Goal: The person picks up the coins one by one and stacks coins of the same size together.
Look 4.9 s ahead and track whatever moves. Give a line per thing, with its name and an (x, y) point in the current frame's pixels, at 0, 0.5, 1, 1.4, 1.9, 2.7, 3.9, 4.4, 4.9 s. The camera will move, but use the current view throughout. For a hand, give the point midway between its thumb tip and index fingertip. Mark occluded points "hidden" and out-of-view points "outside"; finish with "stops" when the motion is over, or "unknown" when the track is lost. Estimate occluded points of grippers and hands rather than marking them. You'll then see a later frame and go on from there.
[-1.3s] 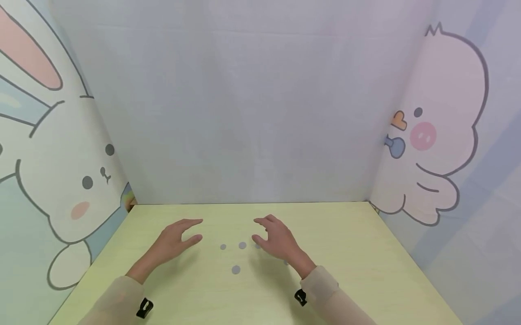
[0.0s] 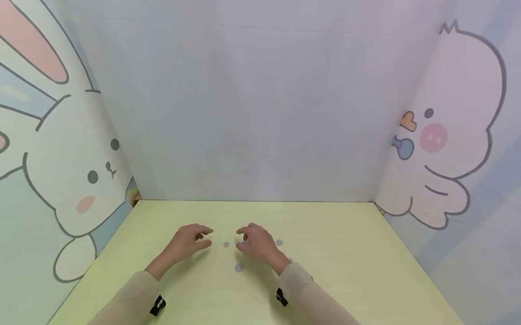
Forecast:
small silver coin: (226, 244) (226, 244) (226, 244) (226, 244) (226, 244) (225, 246) (218, 263) (214, 271) (213, 275)
left hand: (209, 240) (212, 243) (217, 246) (218, 247) (220, 247) (221, 250) (213, 266) (210, 275) (208, 278)
right hand: (237, 243) (234, 245) (232, 245) (231, 246) (230, 247) (226, 250) (219, 266) (215, 275) (213, 278)

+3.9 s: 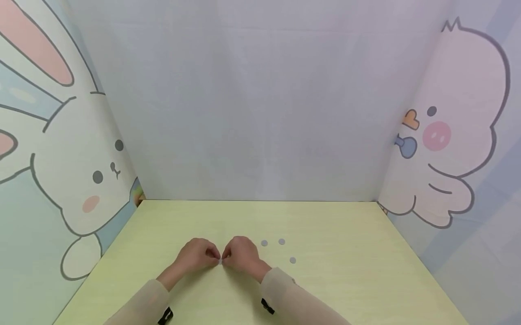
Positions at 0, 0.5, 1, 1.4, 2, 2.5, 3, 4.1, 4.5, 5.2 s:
small silver coin: (221, 262) (217, 270) (215, 273) stops
left hand: (216, 265) (213, 274) (211, 277) stops
right hand: (221, 265) (218, 273) (216, 276) (215, 277) (215, 277) (230, 264) (263, 250) (293, 260) (295, 264) (294, 264)

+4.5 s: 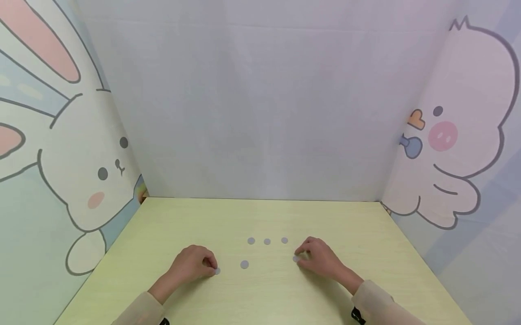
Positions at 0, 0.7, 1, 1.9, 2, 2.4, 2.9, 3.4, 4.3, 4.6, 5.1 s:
small silver coin: (296, 259) (295, 259) (296, 259) (295, 258) (295, 259) (295, 259) (295, 260) (295, 259) (286, 256) (278, 257) (267, 257)
right hand: (299, 263) (297, 263) (296, 263) (296, 262) (296, 262) (296, 263) (296, 264) (298, 263) (290, 259) (282, 260) (270, 261)

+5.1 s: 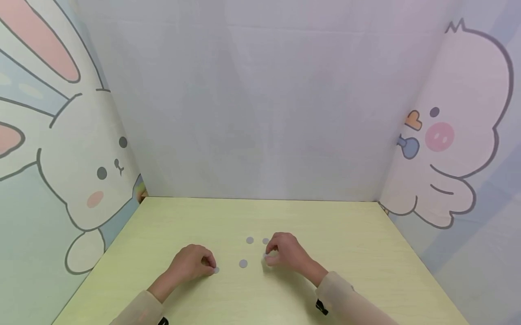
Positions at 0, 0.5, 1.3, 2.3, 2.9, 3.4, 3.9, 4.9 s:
small silver coin: (265, 256) (250, 259) (228, 280) (229, 283) (229, 283) (229, 283) (229, 283) (228, 277)
right hand: (268, 260) (252, 264) (226, 269) (228, 282) (227, 286) (226, 286) (227, 287) (228, 281)

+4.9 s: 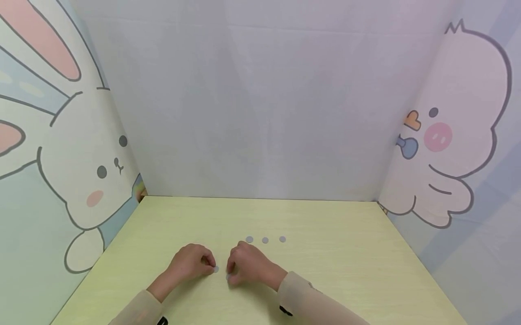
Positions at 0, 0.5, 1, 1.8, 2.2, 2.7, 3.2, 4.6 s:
small silver coin: (228, 276) (228, 272) (224, 269) (218, 267) stops
right hand: (227, 280) (227, 276) (224, 272) (217, 272) stops

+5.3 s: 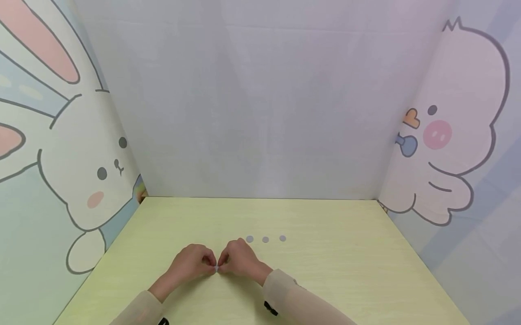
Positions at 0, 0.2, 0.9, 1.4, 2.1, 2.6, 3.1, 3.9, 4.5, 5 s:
right hand: (216, 273) (217, 273) (236, 256) (244, 262) (244, 269) (244, 268) (244, 269) (250, 271) stops

